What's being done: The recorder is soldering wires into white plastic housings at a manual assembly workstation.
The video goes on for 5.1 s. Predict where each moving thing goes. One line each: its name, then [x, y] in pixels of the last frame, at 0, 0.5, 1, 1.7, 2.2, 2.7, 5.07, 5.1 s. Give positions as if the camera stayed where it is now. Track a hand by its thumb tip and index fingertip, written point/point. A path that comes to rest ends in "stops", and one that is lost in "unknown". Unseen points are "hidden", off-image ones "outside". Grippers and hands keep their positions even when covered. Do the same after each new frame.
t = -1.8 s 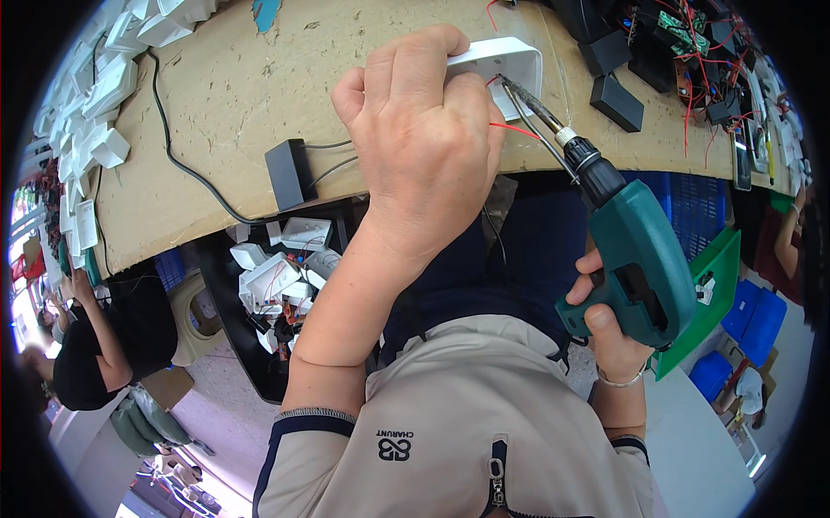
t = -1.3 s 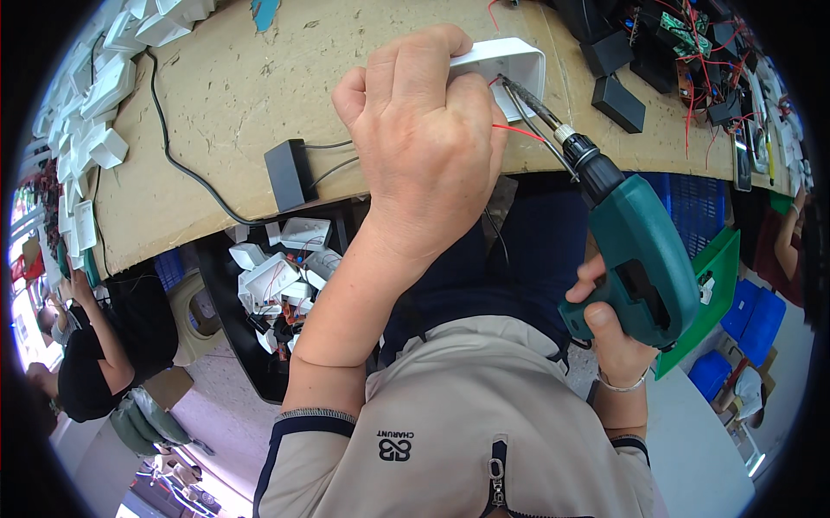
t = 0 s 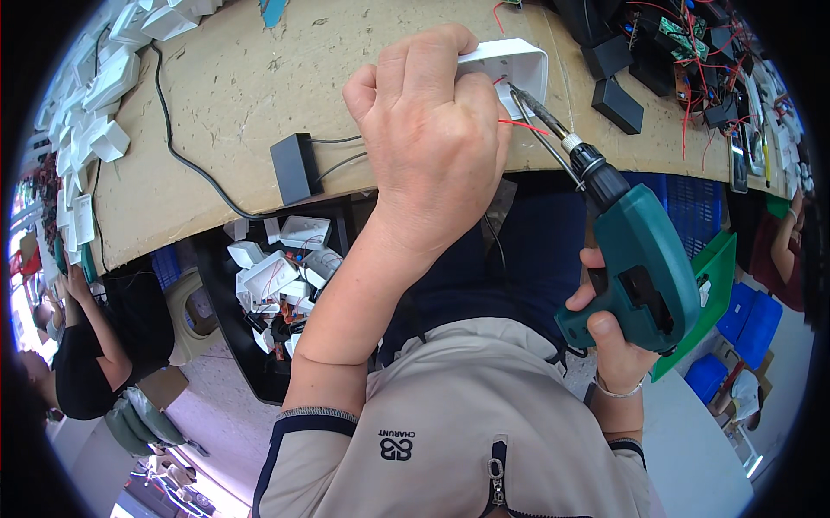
teal soldering gun: [641, 256] [676, 294] [690, 237] [685, 171] [694, 286] [657, 261] [652, 235] [652, 235]
white plastic housing: hidden [494, 80] [475, 78] [475, 78] [489, 78] stops
right hand: [581, 318]/[603, 246] [630, 352]/[648, 268] [679, 302]/[654, 195] [683, 237]/[644, 132] [649, 351]/[661, 252] [619, 329]/[626, 244] [610, 298]/[626, 219] [610, 298]/[626, 219]

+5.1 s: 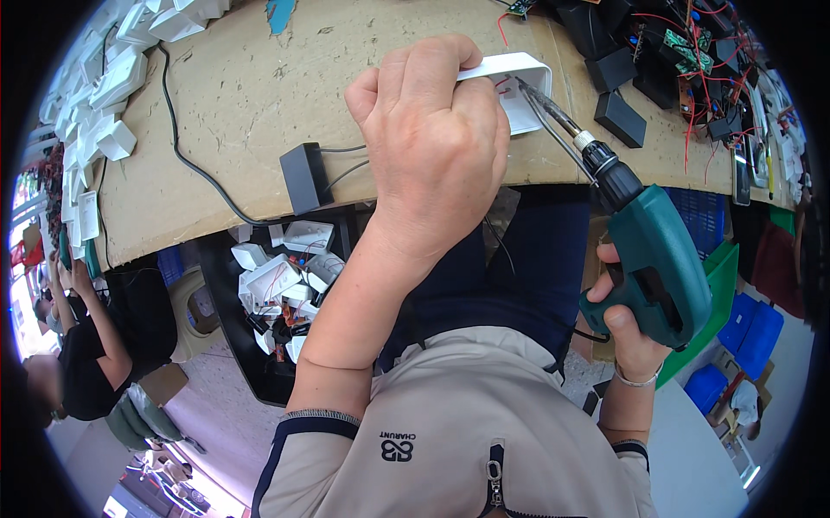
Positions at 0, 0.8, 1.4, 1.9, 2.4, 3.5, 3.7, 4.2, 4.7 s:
teal soldering gun: [651, 250] [649, 248] [648, 245] [645, 247] [644, 248] [685, 254] [698, 243] [715, 274] [727, 217]
white plastic housing: [495, 91] [496, 88] [495, 89] [495, 90] hidden [526, 95] [521, 91] [507, 87] [163, 233]
black capacitor with wired circuit board: [305, 177] [305, 177] [306, 178] [306, 178] hidden [345, 162] [343, 160] [339, 148] hidden
right hand: [607, 313]/[626, 233] [594, 310]/[620, 241] [598, 302]/[616, 245] [594, 313]/[626, 230] [593, 314]/[625, 227] [643, 296]/[650, 253] [650, 277]/[649, 253] [659, 296]/[665, 260] [673, 260]/[680, 231]

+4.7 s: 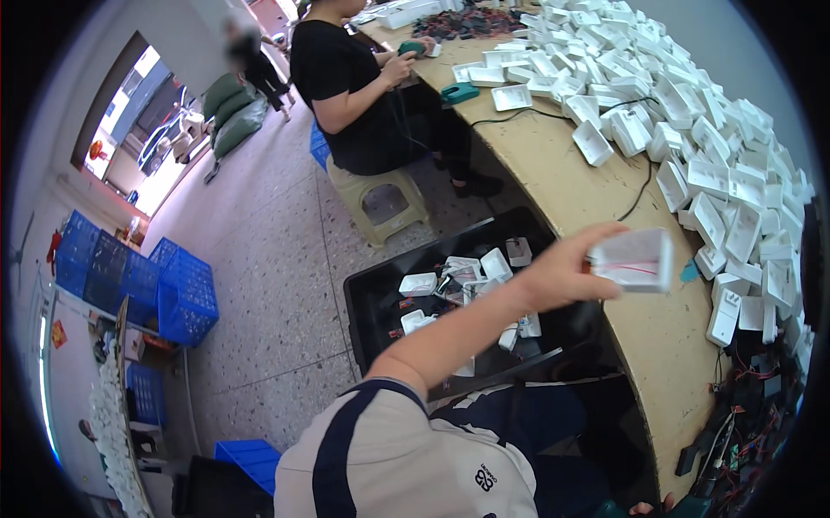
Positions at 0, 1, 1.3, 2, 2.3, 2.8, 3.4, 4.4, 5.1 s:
teal soldering gun: [687, 510] [689, 504] outside outside outside outside outside [710, 460] [707, 438]
white plastic housing: [673, 185] [673, 185] [673, 185] [667, 225] [687, 282] [691, 377] stops
black capacitor with wired circuit board: hidden hidden hidden hidden hidden hidden hidden [687, 411] [670, 388]
left hand: [615, 297]/[620, 233] [524, 236]/[518, 209] [665, 243]/[675, 227] [683, 209]/[693, 207] [698, 273]/[712, 274] [720, 382]/[734, 380] [786, 372]/[789, 373] [680, 402]/[670, 403] [664, 374]/[660, 365]
right hand: [655, 508]/[659, 510] [656, 508]/[658, 507] outside/[670, 507] outside/[661, 508] outside/[662, 514] outside outside [699, 489]/[708, 417] [694, 466]/[691, 394]

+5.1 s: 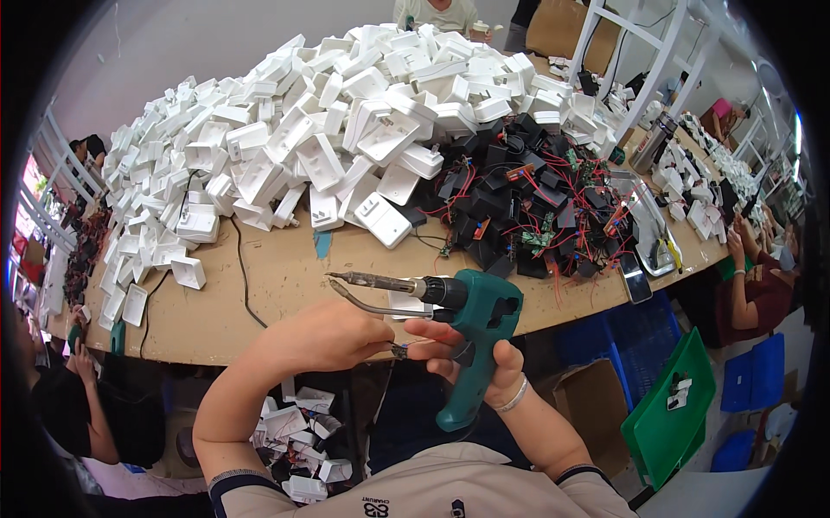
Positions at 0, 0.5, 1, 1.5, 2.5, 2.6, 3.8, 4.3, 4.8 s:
teal soldering gun: [484, 311] [442, 325] [457, 307] [527, 316] [498, 300] [515, 305] [522, 384] [512, 370] [508, 364]
white plastic housing: [410, 303] [410, 303] [410, 303] [410, 303] [410, 303] [410, 303] [431, 291] stops
black capacitor with wired circuit board: [399, 350] [374, 335] [324, 325] [316, 333] [337, 337] stops
left hand: [383, 349]/[376, 346] [349, 338]/[359, 326] [403, 343]/[415, 318] [406, 331]/[407, 325] [428, 332]/[430, 322] [425, 328]/[428, 318] [424, 296]/[419, 290] [433, 290]/[428, 288] [433, 288]/[430, 285]
right hand: [503, 342]/[426, 316] [461, 349]/[405, 326] [494, 330]/[419, 326] [545, 351]/[499, 306] [507, 320]/[480, 288] [521, 333]/[494, 296] [492, 415]/[510, 380] [483, 409]/[499, 371] [478, 402]/[495, 368]

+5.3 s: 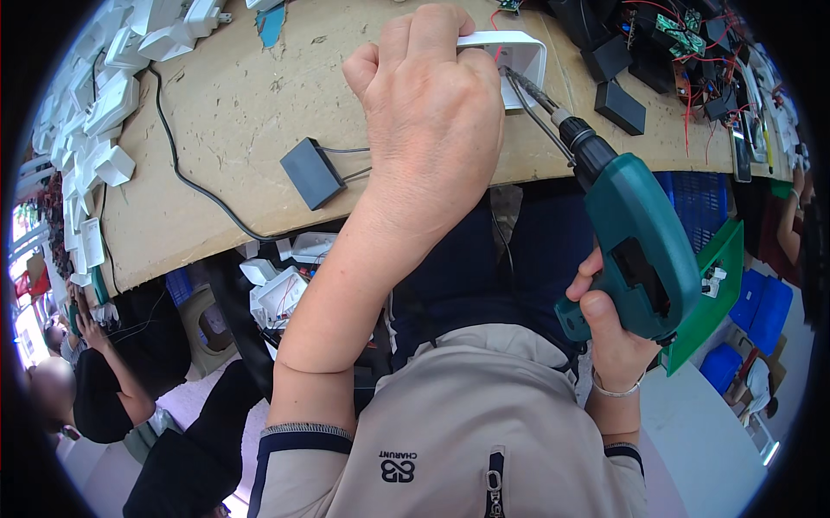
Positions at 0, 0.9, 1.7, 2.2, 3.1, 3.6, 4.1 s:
teal soldering gun: [637, 232] [636, 235] [674, 283] [703, 285] [694, 283] [668, 277] [658, 259]
white plastic housing: [495, 66] [491, 65] [500, 68] [483, 50] [476, 68] [476, 68] [494, 66]
black capacitor with wired circuit board: [311, 172] [306, 176] [315, 173] [332, 166] [313, 171] stops
left hand: [504, 52]/[496, 50] [495, 61]/[489, 56] [482, 80]/[475, 76] [506, 139]/[503, 87] [475, 127]/[495, 96] [470, 97]/[479, 87] [475, 66]/[474, 61]
right hand: [576, 297]/[606, 242] [573, 303]/[614, 230] [620, 351]/[646, 256] [663, 337]/[663, 261] [650, 346]/[674, 252] [633, 343]/[642, 248] [622, 326]/[630, 238]

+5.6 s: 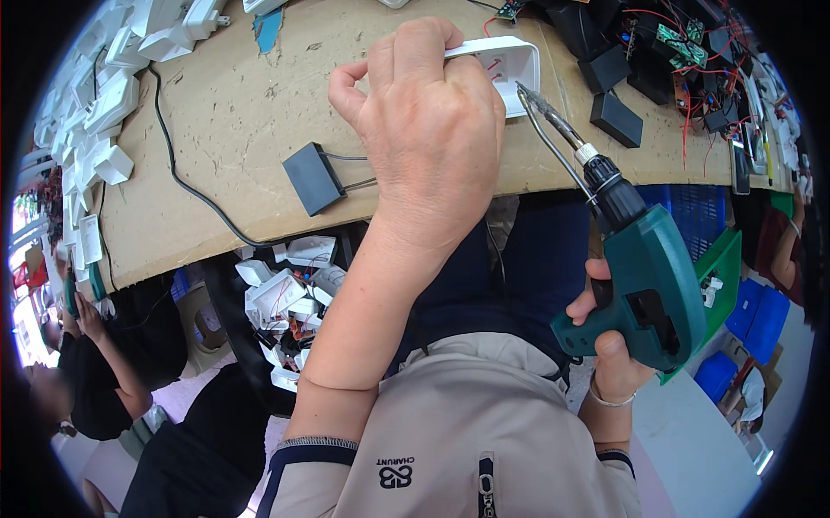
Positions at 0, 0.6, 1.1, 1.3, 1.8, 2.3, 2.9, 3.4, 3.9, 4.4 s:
teal soldering gun: [648, 269] [650, 241] [650, 234] [650, 231] [648, 228] [645, 229] [646, 236] [644, 235] [644, 244] [677, 280]
right hand: [606, 337]/[617, 251] [607, 311]/[627, 225] [595, 305]/[617, 227] [603, 300]/[626, 218] [589, 299]/[622, 235] [586, 298]/[616, 238] [595, 302]/[625, 224] [591, 302]/[621, 224] [589, 313]/[622, 228] [622, 352]/[643, 253]

